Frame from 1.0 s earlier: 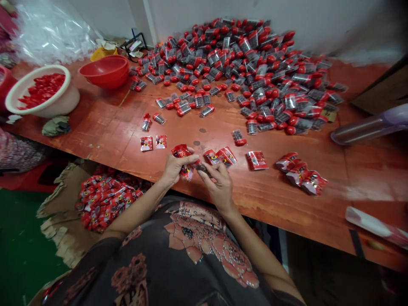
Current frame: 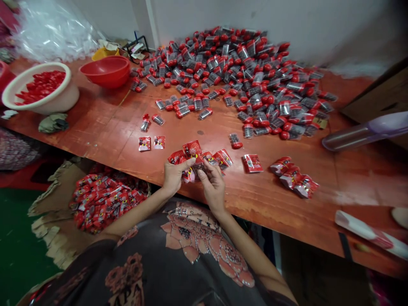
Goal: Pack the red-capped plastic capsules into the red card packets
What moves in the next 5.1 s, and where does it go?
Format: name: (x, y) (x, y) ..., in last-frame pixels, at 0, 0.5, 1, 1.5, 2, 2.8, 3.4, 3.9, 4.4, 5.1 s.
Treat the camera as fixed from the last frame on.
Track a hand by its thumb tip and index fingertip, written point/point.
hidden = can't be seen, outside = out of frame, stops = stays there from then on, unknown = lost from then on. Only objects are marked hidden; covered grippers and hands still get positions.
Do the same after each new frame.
bunch of red card packets: (179, 160) (180, 160) (185, 166) (188, 155) (183, 148) (180, 143) (180, 142) (182, 137) (184, 139) (187, 142)
red-capped plastic capsule: (200, 162) (200, 163) (208, 161) (203, 155) (212, 168) hidden hidden hidden hidden hidden
red-capped plastic capsule: (235, 141) (235, 141) (235, 141) (235, 141) (229, 141) (208, 143) (203, 145) (202, 147) (203, 145) (207, 146)
red card packet: (193, 150) (193, 152) (206, 158) (200, 152) (212, 168) hidden hidden hidden hidden hidden
left hand: (196, 158)/(191, 156) (200, 163)/(194, 158) (194, 159)/(193, 159) (198, 154)/(196, 151) (191, 144)/(190, 144) (190, 139)/(189, 140) (194, 138)/(190, 142) (195, 138)/(192, 138) (200, 145)/(194, 145) (205, 143)/(196, 151)
right hand: (202, 172)/(203, 159) (201, 171)/(205, 156) (213, 163)/(214, 161) (202, 154)/(201, 146) (233, 140)/(225, 135) (207, 146)/(209, 138) (203, 151)/(203, 140) (204, 152)/(201, 142) (207, 151)/(204, 137) (210, 153)/(211, 139)

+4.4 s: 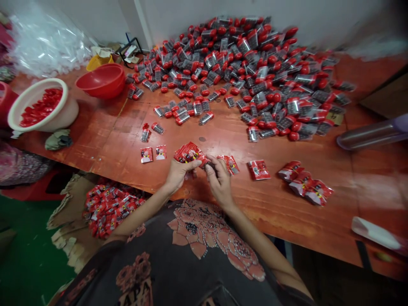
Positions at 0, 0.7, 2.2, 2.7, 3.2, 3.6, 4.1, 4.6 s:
bunch of red card packets: (184, 156) (188, 159) (184, 169) (174, 164) (179, 163) (180, 165) (168, 164) (177, 166)
red-capped plastic capsule: (205, 162) (209, 162) (208, 178) (197, 174) (197, 169) (200, 170) (195, 174) (198, 174)
red card packet: (193, 153) (199, 150) (194, 168) (185, 161) (192, 159) (194, 159) (191, 169) (187, 163)
left hand: (201, 161)/(196, 160) (206, 161)/(197, 167) (202, 171)/(196, 173) (191, 166)/(186, 167) (197, 165)/(192, 170) (196, 166)/(193, 171) (182, 160)/(180, 161) (195, 169)/(190, 171)
right hand: (209, 167)/(205, 153) (212, 169)/(213, 153) (204, 180)/(204, 168) (196, 180)/(197, 166) (200, 178)/(203, 160) (202, 178)/(206, 161) (202, 180)/(199, 166) (200, 180)/(203, 166)

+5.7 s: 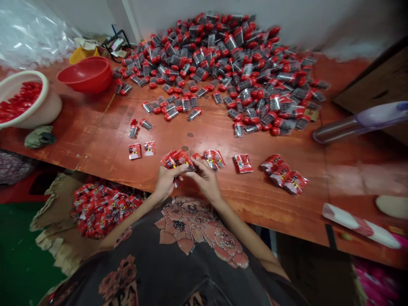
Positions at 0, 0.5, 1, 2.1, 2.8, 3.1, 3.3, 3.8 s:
bunch of red card packets: (170, 160) (176, 162) (174, 157) (163, 164) (162, 164) (155, 163) (162, 169) (171, 180)
red-capped plastic capsule: (189, 164) (223, 153) (187, 151) (183, 164) (182, 165) (183, 161) (181, 161) (182, 170)
red card packet: (182, 158) (219, 149) (184, 150) (181, 163) (180, 164) (181, 159) (179, 160) (181, 170)
left hand: (188, 164)/(183, 164) (182, 158)/(183, 153) (178, 150)/(179, 150) (168, 161)/(168, 161) (168, 161)/(167, 161) (163, 162)/(164, 162) (170, 170)/(172, 169) (176, 178)/(178, 178)
right hand: (189, 172)/(189, 158) (221, 155)/(220, 152) (182, 153)/(179, 146) (183, 170)/(181, 161) (180, 169)/(177, 159) (181, 167)/(180, 152) (179, 168)/(181, 152) (182, 175)/(179, 165)

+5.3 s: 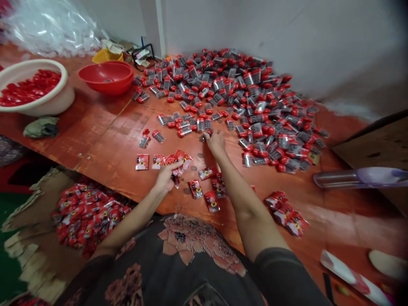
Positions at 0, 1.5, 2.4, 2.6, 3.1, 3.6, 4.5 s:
bunch of red card packets: (177, 162) (175, 189) (174, 197) (173, 194) (177, 185) (183, 181) (181, 179)
red-capped plastic capsule: (206, 135) (196, 208) (199, 213) (200, 209) (198, 196) (199, 192) (201, 190)
left hand: (184, 161)/(181, 163) (192, 189)/(185, 193) (194, 206)/(186, 203) (192, 205)/(186, 198) (194, 197)/(192, 188) (200, 192)/(193, 189) (196, 179)/(192, 182)
right hand: (206, 133)/(212, 130) (201, 210)/(200, 192) (198, 216)/(202, 201) (198, 213)/(202, 193) (196, 202)/(200, 184) (197, 198)/(202, 178) (201, 194)/(203, 181)

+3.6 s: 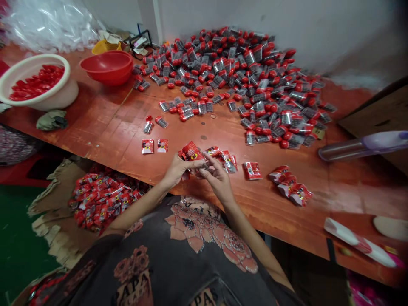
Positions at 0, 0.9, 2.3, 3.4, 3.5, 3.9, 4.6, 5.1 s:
bunch of red card packets: (187, 154) (185, 153) (176, 152) (180, 150) (182, 151) (183, 148) (186, 147) (189, 147)
red-capped plastic capsule: (203, 163) (204, 162) hidden (204, 151) (205, 151) (202, 155) (204, 154) (208, 155)
left hand: (204, 162)/(197, 161) (199, 151)/(196, 156) (179, 147)/(181, 146) (188, 139)/(188, 145) (191, 140)/(190, 146) (195, 142)/(191, 148) (201, 148)/(194, 150) (203, 154)/(196, 155)
right hand: (201, 170)/(205, 152) (205, 166)/(206, 155) (202, 137)/(196, 135) (206, 156)/(205, 144) (206, 156)/(205, 144) (206, 159)/(202, 147) (209, 159)/(205, 147) (206, 160)/(205, 147)

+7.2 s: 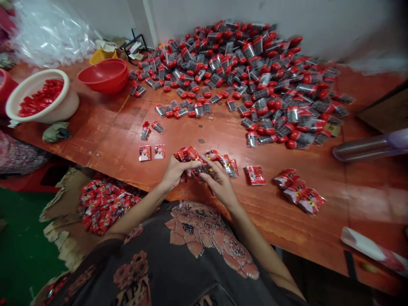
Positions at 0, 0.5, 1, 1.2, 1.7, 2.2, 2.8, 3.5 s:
bunch of red card packets: (185, 156) (187, 158) (187, 161) (186, 161) (189, 160) (189, 161) (191, 163) (182, 159)
red-capped plastic capsule: hidden (205, 167) (206, 167) (205, 168) (203, 169) (203, 170) (203, 171) (198, 159)
left hand: (201, 161)/(194, 164) (202, 163)/(197, 165) (200, 164)/(195, 167) (200, 165)/(195, 167) (203, 163)/(199, 166) (201, 162)/(198, 166) (205, 165)/(201, 168) (191, 154)/(192, 158)

